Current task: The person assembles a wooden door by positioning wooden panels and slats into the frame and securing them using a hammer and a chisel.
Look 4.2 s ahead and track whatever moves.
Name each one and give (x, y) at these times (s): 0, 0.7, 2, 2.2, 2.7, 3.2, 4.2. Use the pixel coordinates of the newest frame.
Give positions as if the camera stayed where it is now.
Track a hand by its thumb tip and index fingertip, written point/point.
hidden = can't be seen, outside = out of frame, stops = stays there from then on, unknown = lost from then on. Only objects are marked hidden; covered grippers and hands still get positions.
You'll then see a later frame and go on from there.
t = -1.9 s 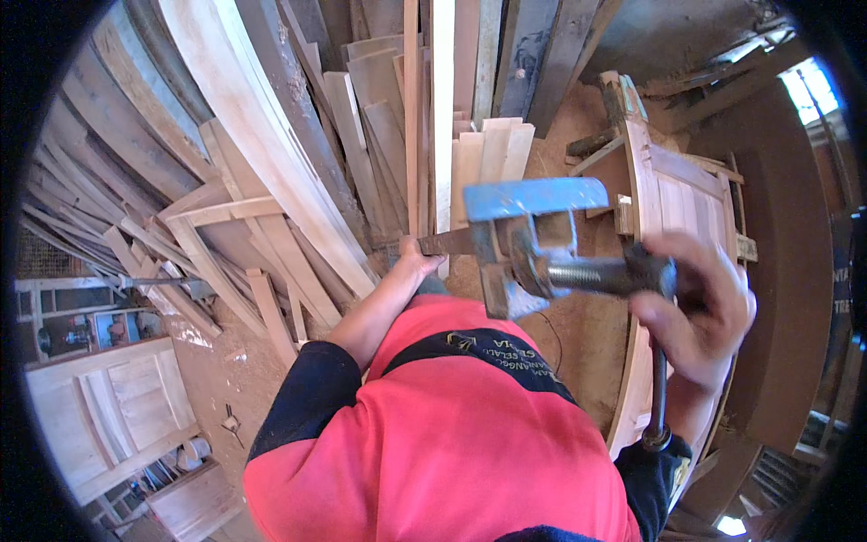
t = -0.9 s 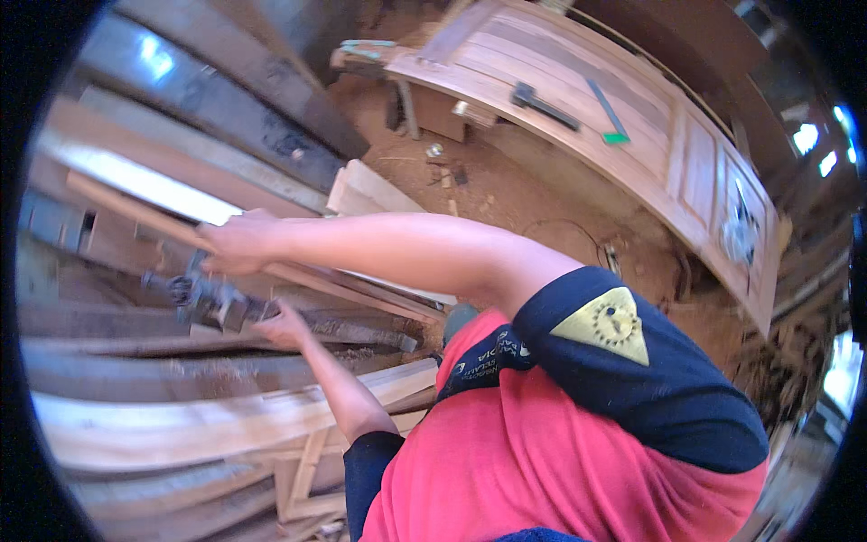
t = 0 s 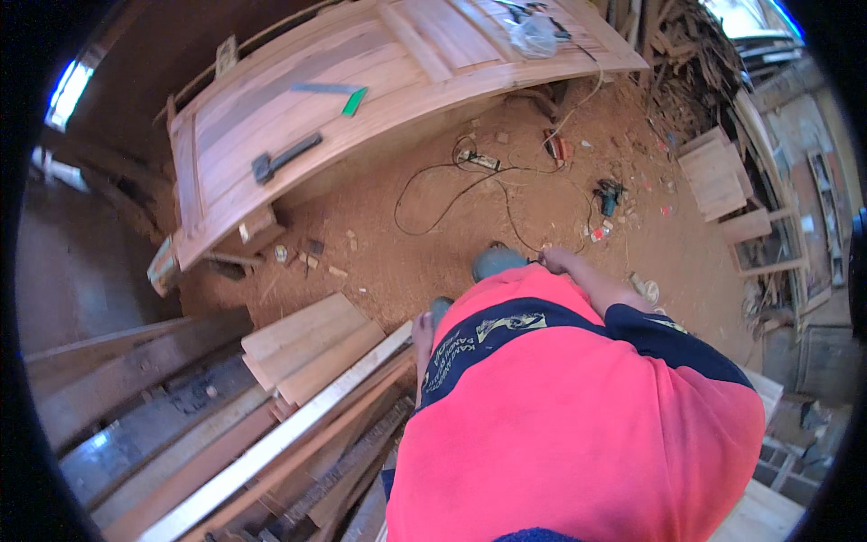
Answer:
teal corded electric drill: (539, 19) (539, 19) (551, 39) (575, 31) (652, 112) (594, 257) (552, 338)
left hand: (431, 316)/(426, 312) (444, 307)/(445, 316) (572, 44)/(568, 35) (596, 36)/(594, 28) (677, 103)/(686, 102) (626, 257)/(636, 256) (557, 139)/(551, 133)
right hand: (539, 265)/(541, 261) (601, 216)/(600, 215) (625, 215)/(624, 219) (634, 179)/(634, 182) (627, 138)/(617, 145) (710, 250)/(702, 240) (533, 348)/(532, 352)

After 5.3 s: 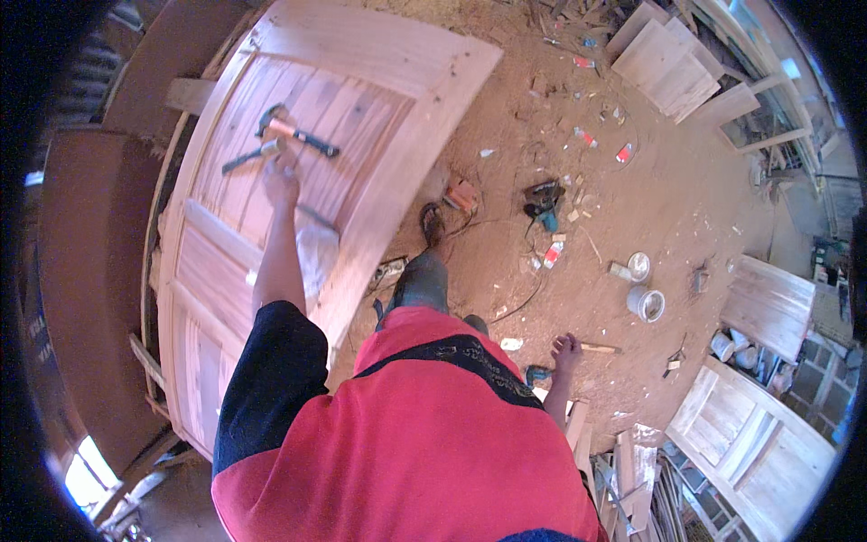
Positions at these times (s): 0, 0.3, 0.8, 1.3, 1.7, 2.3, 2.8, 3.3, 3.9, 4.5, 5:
wooden-handled chisel: (255, 154) (256, 156) (224, 166) (371, 101) (431, 190) (478, 80) (512, 30) (498, 26) (500, 25) (495, 32) (506, 33)
claw hammer with orange and black handle: (295, 133) (295, 133) (294, 129) (290, 141) (293, 135) (389, 37) (605, 2) (601, 10) (603, 12) (587, 23) (588, 26)
left hand: (288, 166)/(278, 150) (275, 162)/(267, 146) (245, 169)/(221, 169) (383, 120)/(364, 124) (445, 199)/(433, 210) (502, 98)/(480, 88) (545, 44)/(527, 32) (524, 32)/(504, 19) (523, 31)/(506, 21) (519, 37)/(503, 28) (529, 40)/(515, 30)
right hand: (564, 334)/(566, 330) (482, 195)/(485, 186) (329, 162)/(330, 147) (328, 178)/(307, 176) (325, 170)/(322, 167) (458, 58)/(452, 60) (605, 29)/(604, 28) (603, 34)/(601, 33) (595, 32)/(596, 32) (588, 42)/(591, 44) (586, 47)/(588, 48)

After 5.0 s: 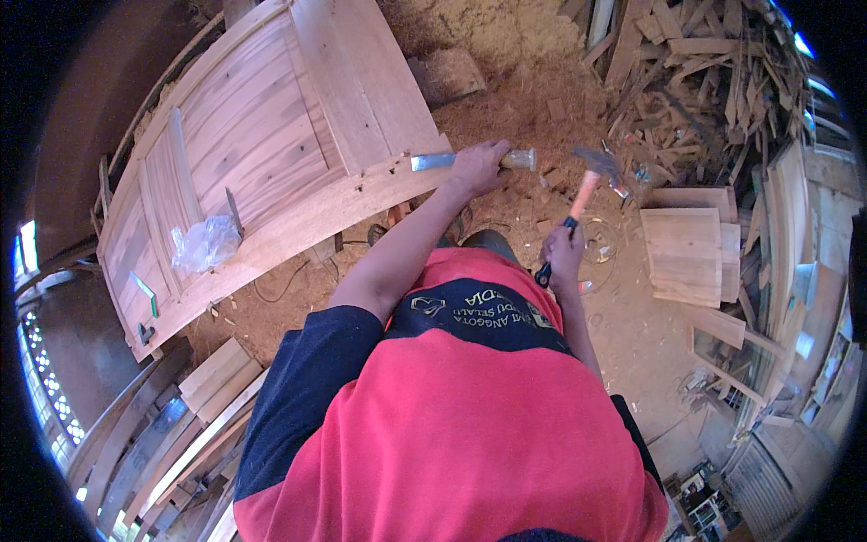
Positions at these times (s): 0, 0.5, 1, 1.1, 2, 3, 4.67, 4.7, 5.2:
wooden-handled chisel: (473, 160) (469, 151) (445, 167) (433, 166) (412, 163) (387, 202) outside stops
claw hammer with orange and black handle: (577, 210) (559, 205) (596, 204) (595, 204) (535, 192) (570, 177) (381, 33) stops
left hand: (506, 174)/(503, 152) (500, 160)/(498, 139) (481, 178)/(476, 157) (468, 172)/(462, 152) (448, 166)/(442, 146) (419, 208)/(419, 188) (333, 4)/outside stops
right hand: (557, 225)/(559, 227) (543, 228)/(545, 225) (579, 221)/(580, 218) (577, 223)/(577, 220) (526, 219)/(527, 216) (552, 198)/(554, 198) (350, 52)/(356, 51) stops

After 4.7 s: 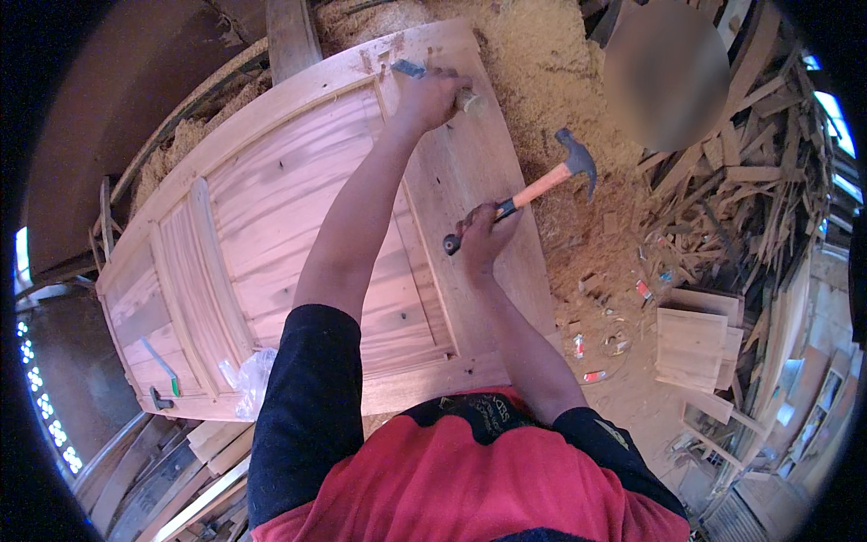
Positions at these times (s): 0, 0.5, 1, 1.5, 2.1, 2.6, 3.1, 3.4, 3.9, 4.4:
wooden-handled chisel: (432, 83) (433, 82) (435, 87) (429, 84) (431, 83) (420, 88) (476, 82) (479, 79) (485, 79) (471, 77)
claw hammer with orange and black handle: (524, 196) (510, 187) (534, 193) (497, 183) (482, 180) (529, 196) (566, 205) (509, 176) (517, 180) (550, 210)
left hand: (448, 102)/(465, 88) (447, 98)/(463, 84) (453, 104)/(468, 91) (450, 98)/(462, 89) (449, 99)/(463, 87) (440, 105)/(454, 96) (485, 101)/(506, 92) (492, 97)/(511, 85) (496, 96)/(514, 87) (482, 100)/(499, 87)
right hand: (477, 203)/(485, 205) (468, 205)/(476, 203) (504, 220)/(511, 215) (469, 205)/(476, 203) (465, 206)/(468, 206) (491, 212)/(496, 214) (531, 223)/(537, 222) (485, 195)/(492, 198) (482, 198)/(489, 202) (501, 209)/(512, 211)

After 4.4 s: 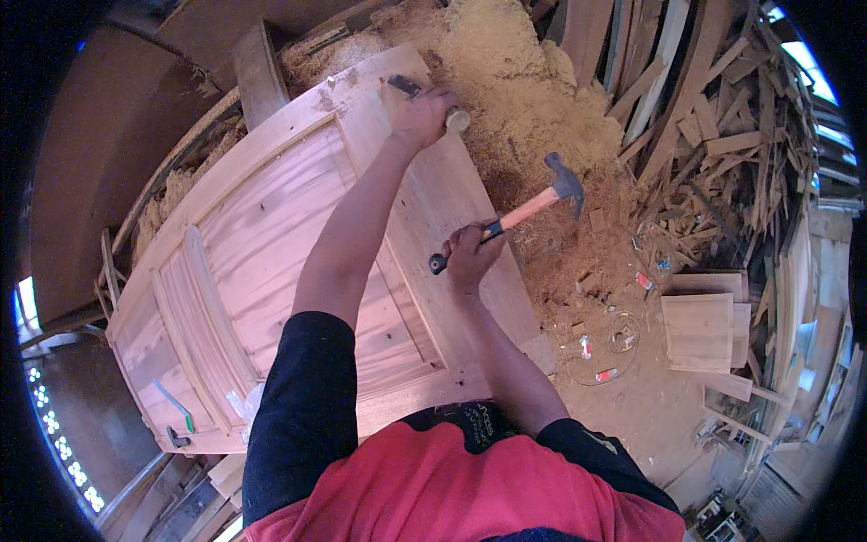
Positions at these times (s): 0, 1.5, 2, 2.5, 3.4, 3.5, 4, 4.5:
wooden-handled chisel: (425, 100) (454, 62) (437, 63) (444, 68) (412, 80) (441, 121) (449, 426) (338, 469)
claw hammer with orange and black handle: (516, 217) (573, 106) (551, 95) (602, 108) (558, 143) (587, 195) (570, 317) (490, 353)
left hand: (438, 120)/(453, 105) (486, 65)/(488, 50) (469, 59)/(472, 50) (478, 68)/(479, 54) (447, 82)/(451, 63) (471, 138)/(484, 122) (499, 433)/(490, 405) (351, 453)/(331, 442)
right hand: (468, 223)/(479, 223) (552, 103)/(554, 108) (540, 107)/(542, 111) (580, 114)/(580, 118) (536, 158)/(541, 166) (566, 209)/(568, 217) (559, 332)/(561, 330) (494, 374)/(493, 368)

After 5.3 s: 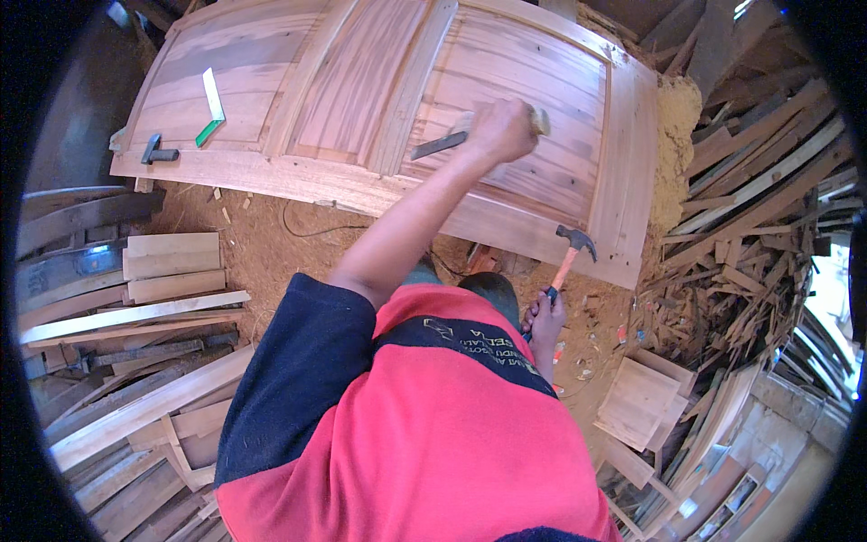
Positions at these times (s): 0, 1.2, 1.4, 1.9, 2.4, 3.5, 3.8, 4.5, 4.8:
wooden-handled chisel: (481, 133) (436, 184) (434, 183) (435, 183) (409, 179) (311, 157) (316, 157) stops
claw hammer with orange and black handle: (558, 280) (560, 291) (571, 285) (560, 269) (488, 252) (491, 232) (442, 225) (377, 199) (375, 202)
clear plastic bag: (474, 122) (511, 144) stops
left hand: (525, 133)/(521, 123) (476, 201)/(476, 186) (475, 198)/(478, 180) (475, 200)/(477, 181) (455, 192)/(455, 179) (338, 157)/(347, 143) (343, 155)/(355, 142) (346, 158)/(348, 143) (353, 158)/(354, 143)
right hand: (542, 293)/(543, 291) (543, 300)/(544, 298) (555, 289)/(554, 290) (528, 259)/(525, 266) (482, 265)/(482, 269) (476, 246)/(478, 251) (426, 241)/(427, 245) (370, 208)/(373, 219) (382, 211)/(383, 218)

